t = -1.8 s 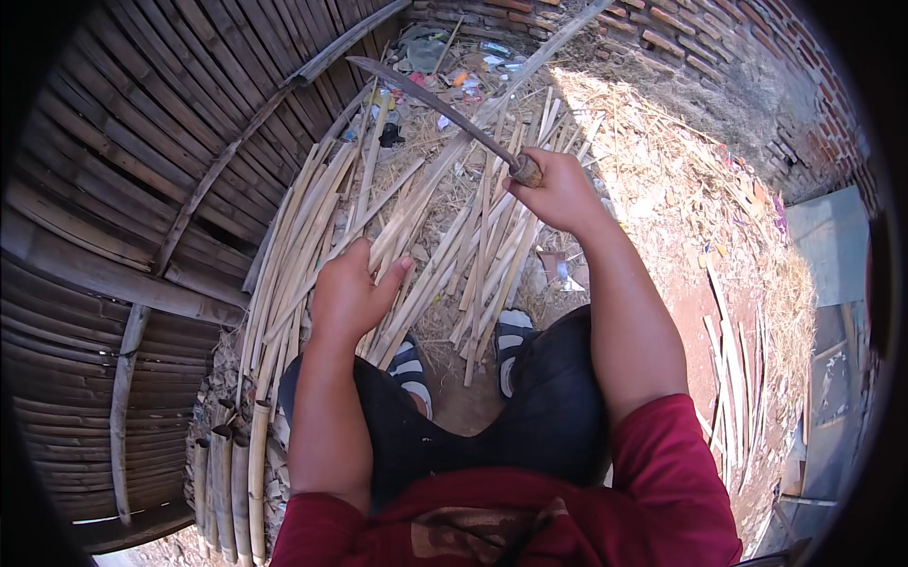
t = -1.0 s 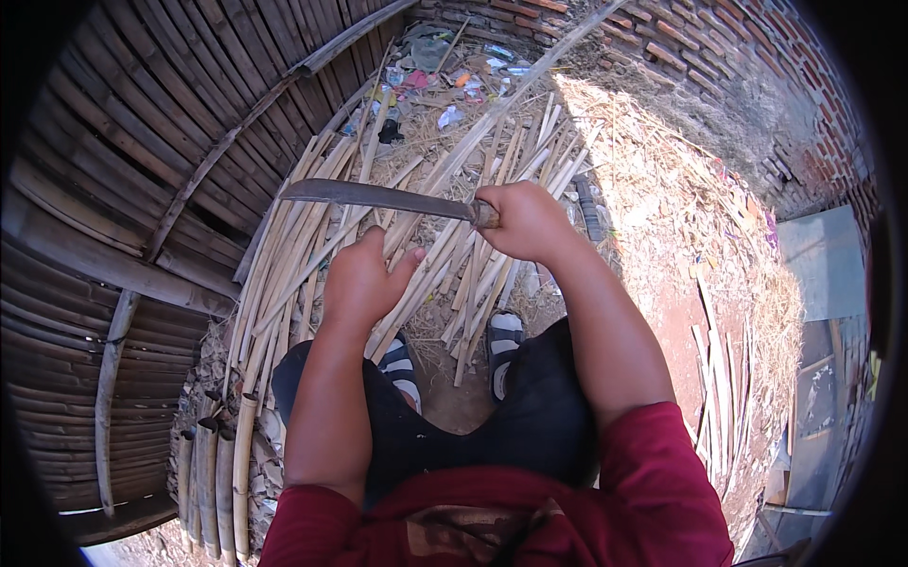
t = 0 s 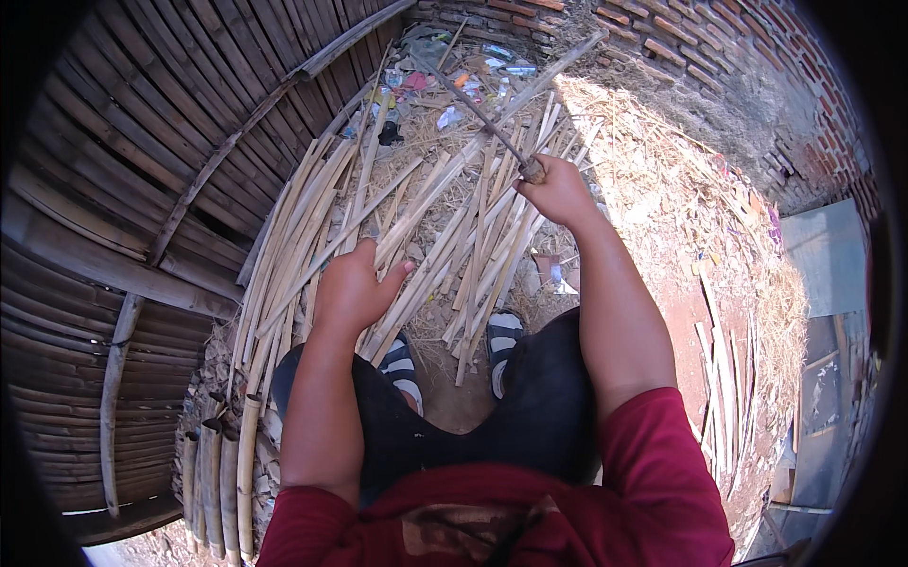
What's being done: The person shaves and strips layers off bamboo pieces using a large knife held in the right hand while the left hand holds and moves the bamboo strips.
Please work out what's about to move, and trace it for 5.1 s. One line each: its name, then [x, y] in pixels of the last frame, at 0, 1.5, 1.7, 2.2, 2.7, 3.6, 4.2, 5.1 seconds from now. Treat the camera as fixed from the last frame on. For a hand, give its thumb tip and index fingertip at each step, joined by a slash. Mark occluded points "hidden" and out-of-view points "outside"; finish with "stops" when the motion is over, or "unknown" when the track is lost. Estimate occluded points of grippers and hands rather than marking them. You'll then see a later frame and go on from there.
large machete with wooden handle: [482, 116] [556, 94] [531, 93] [418, 130] [430, 145] [419, 158] [429, 156] [448, 141]
long bamboo strip: [463, 159] [500, 182] [488, 183] [444, 176] [430, 168] [432, 184] stops
left hand: [410, 268]/[373, 267] [418, 273]/[387, 253] [422, 268]/[394, 236] [390, 240]/[372, 233] [390, 237]/[358, 242] [385, 229]/[364, 237] [384, 231]/[364, 237] [375, 234]/[357, 242]
right hand: [514, 187]/[522, 179] [519, 171]/[521, 168] [501, 179]/[504, 175] [476, 208]/[483, 185] [490, 202]/[504, 187] [480, 211]/[491, 200] [497, 207]/[494, 191] [508, 204]/[505, 191]

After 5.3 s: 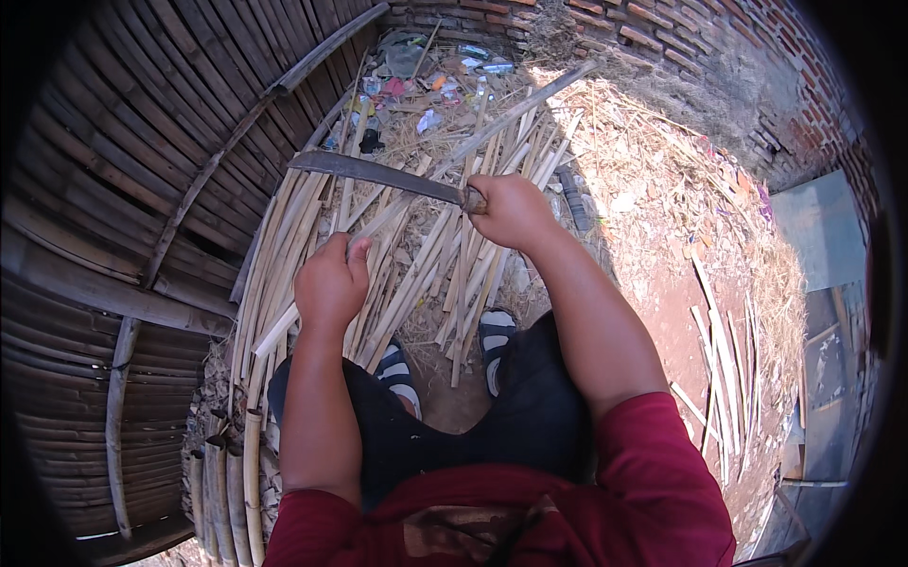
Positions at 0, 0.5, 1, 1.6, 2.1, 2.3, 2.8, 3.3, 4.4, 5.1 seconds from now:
large machete with wooden handle: [394, 179] [422, 148] [439, 156] [447, 124] [420, 153] [446, 117] [366, 225] [356, 214] [345, 267] [385, 162]
long bamboo strip: [409, 196] [411, 180] [407, 177] [413, 189] [416, 162] [412, 157] [374, 193] [350, 230] [388, 241] [367, 200]
left hand: [360, 240]/[345, 249] [349, 241]/[336, 247] [349, 239]/[337, 240] [356, 242]/[342, 248] [341, 237]/[330, 246] [339, 232]/[327, 242] [313, 359]/[301, 375] [335, 385]/[316, 393] [348, 390]/[318, 396] [340, 388]/[314, 394]
right hand: [486, 208]/[482, 196] [504, 193]/[504, 182] [501, 206]/[506, 196] [503, 195]/[510, 182] [499, 194]/[500, 177] [511, 181]/[513, 167] [479, 222]/[473, 208] [449, 245]/[440, 238] [444, 259]/[439, 246] [466, 219]/[466, 206]

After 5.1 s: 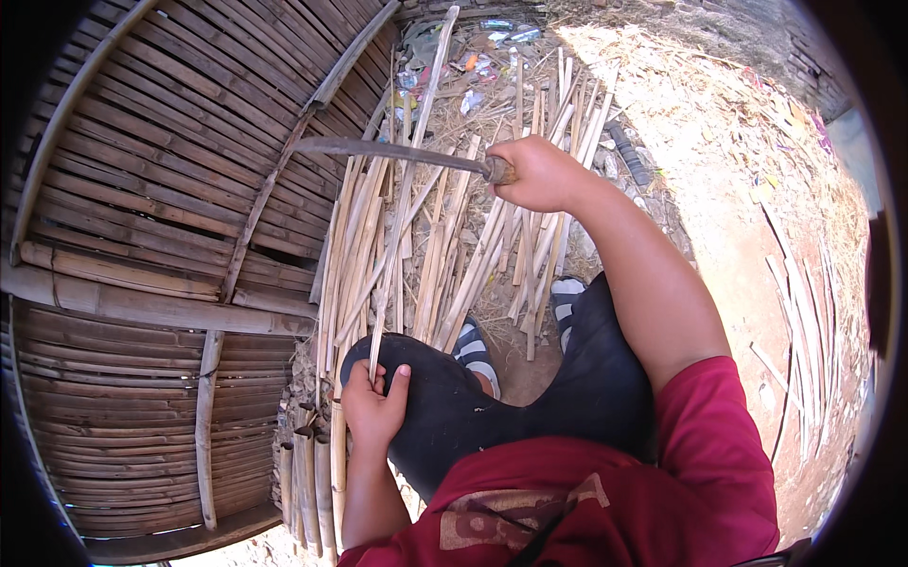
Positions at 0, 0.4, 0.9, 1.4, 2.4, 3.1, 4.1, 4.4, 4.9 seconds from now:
large machete with wooden handle: [409, 153] [434, 113] [423, 154] [396, 232] [409, 232] [419, 176] [434, 115] [415, 149] [388, 212]
long bamboo strip: [406, 190] [426, 195] [431, 199] [420, 192] [438, 196] [403, 188] [404, 185] [334, 192] [397, 192]
left hand: [404, 368]/[381, 376] [407, 369]/[382, 376] [408, 369]/[384, 374] [406, 368]/[383, 373] [404, 371]/[384, 381] [386, 369]/[379, 378] [373, 371]/[376, 372] [358, 378]/[350, 373] [413, 380]/[394, 382]
right hand: [497, 191]/[496, 178] [513, 167]/[512, 154] [513, 193]/[508, 177] [494, 226]/[496, 210] [496, 210]/[497, 192] [521, 171]/[520, 156] [526, 157]/[523, 132] [512, 170]/[516, 153] [480, 217]/[480, 203]

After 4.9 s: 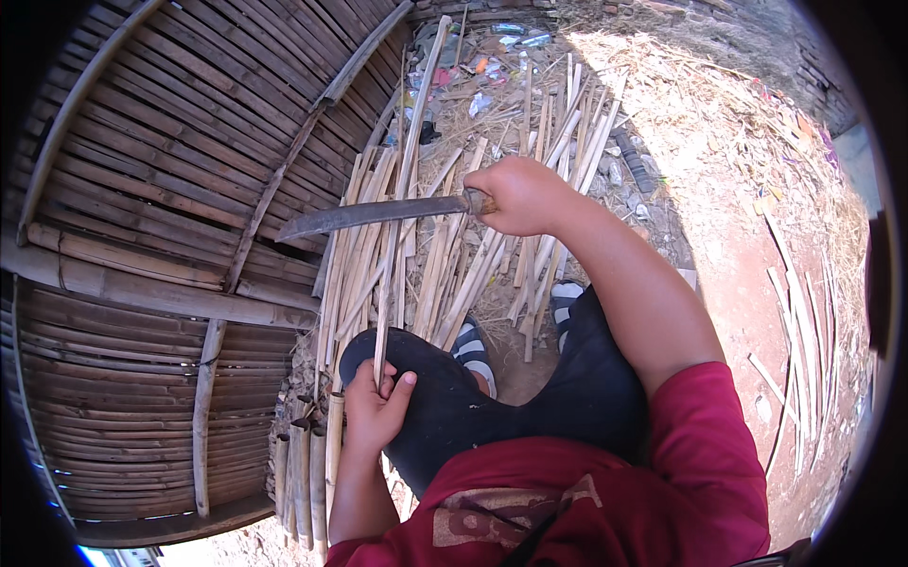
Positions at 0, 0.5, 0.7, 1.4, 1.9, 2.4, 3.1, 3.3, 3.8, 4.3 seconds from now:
large machete with wooden handle: [392, 210] [377, 277] [388, 246] [391, 239] [380, 308] [398, 226] [387, 287] [397, 192] [406, 167] [389, 222]
long bamboo strip: [402, 191] [406, 192] [401, 186] [400, 192] [404, 197] [406, 208] [405, 206] [403, 209] [405, 212] [402, 219]
left hand: [410, 376]/[391, 376] [431, 358]/[405, 357] [432, 354]/[404, 352] [434, 355]/[409, 355] [429, 371]/[407, 371] [421, 379]/[397, 380] [416, 391]/[396, 395] [410, 397]/[392, 400] [405, 411]/[388, 409] [387, 417]/[368, 422]
right hand: [481, 218]/[481, 204] [470, 245]/[471, 230] [482, 242]/[475, 227] [486, 229]/[478, 218] [472, 248]/[468, 236] [485, 220]/[481, 211] [482, 239]/[474, 230] [496, 201]/[492, 190] [498, 192]/[497, 177] [486, 210]/[494, 195]

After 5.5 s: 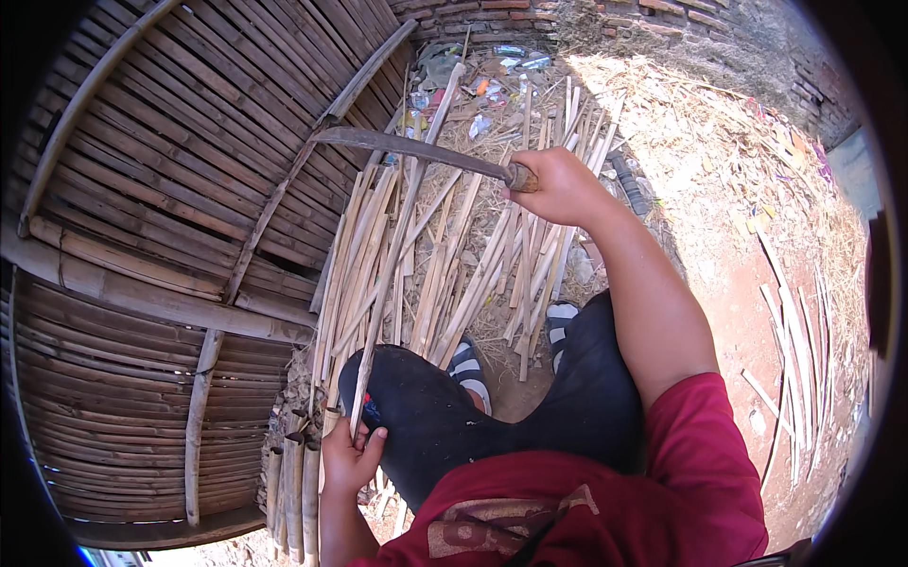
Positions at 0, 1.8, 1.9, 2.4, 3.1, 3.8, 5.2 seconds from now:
large machete with wooden handle: [431, 153] [389, 317] [396, 264] [402, 260] [386, 317] [441, 162] [435, 170]
long bamboo strip: [402, 227] [425, 239] [416, 241] [410, 234] [410, 226] [424, 248] [406, 263]
left hand: [383, 430]/[364, 433] [412, 426]/[391, 426] [409, 428]/[389, 428] [412, 416]/[391, 415] [424, 417]/[401, 417] [410, 437]/[391, 437] [386, 452]/[370, 453]
right hand: [515, 200]/[512, 186] [475, 277]/[475, 259] [487, 259]/[487, 245] [483, 267]/[483, 254] [477, 274]/[474, 260] [515, 206]/[513, 196] [511, 204]/[520, 191]

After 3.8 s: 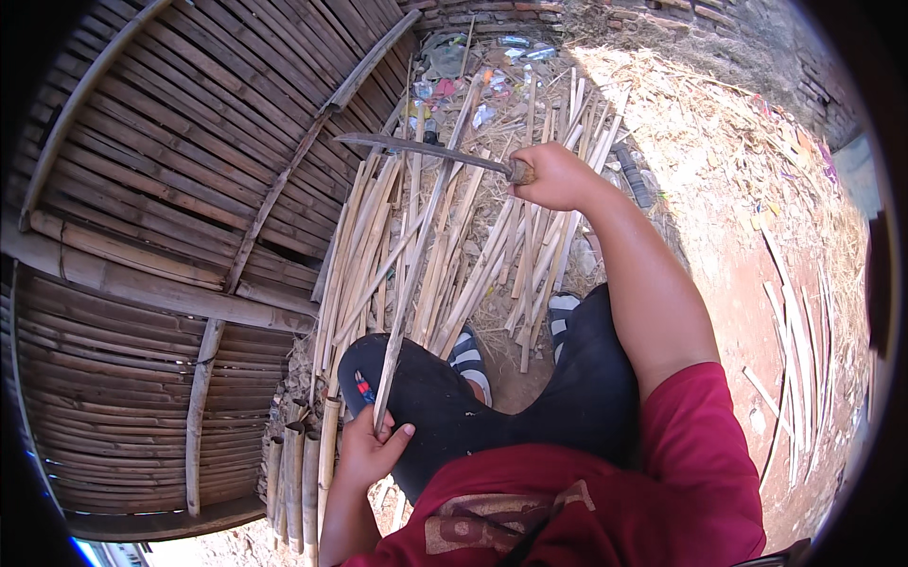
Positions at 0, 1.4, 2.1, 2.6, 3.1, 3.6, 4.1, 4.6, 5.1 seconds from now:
large machete with wooden handle: [440, 152] [434, 159] [494, 72] [474, 96] [441, 159] [458, 135] [467, 141] [422, 176] [423, 191]
long bamboo strip: [423, 238] [405, 253] [384, 132] [404, 216] [398, 265] [404, 259] [409, 264] [392, 273] [391, 273]
left hand: [408, 428]/[389, 428] [385, 443]/[368, 445] [355, 342]/[338, 343] [334, 420]/[345, 436] [343, 444]/[350, 460] [344, 447]/[352, 464] [346, 454]/[353, 469] [342, 461]/[349, 478] [339, 463]/[350, 480]
right hand: [515, 196]/[512, 186] [510, 193]/[520, 180] [547, 145]/[560, 137] [541, 152]/[547, 137] [523, 186]/[522, 172] [529, 175]/[528, 156] [530, 174]/[536, 163] [515, 189]/[506, 172] [514, 187]/[517, 176]

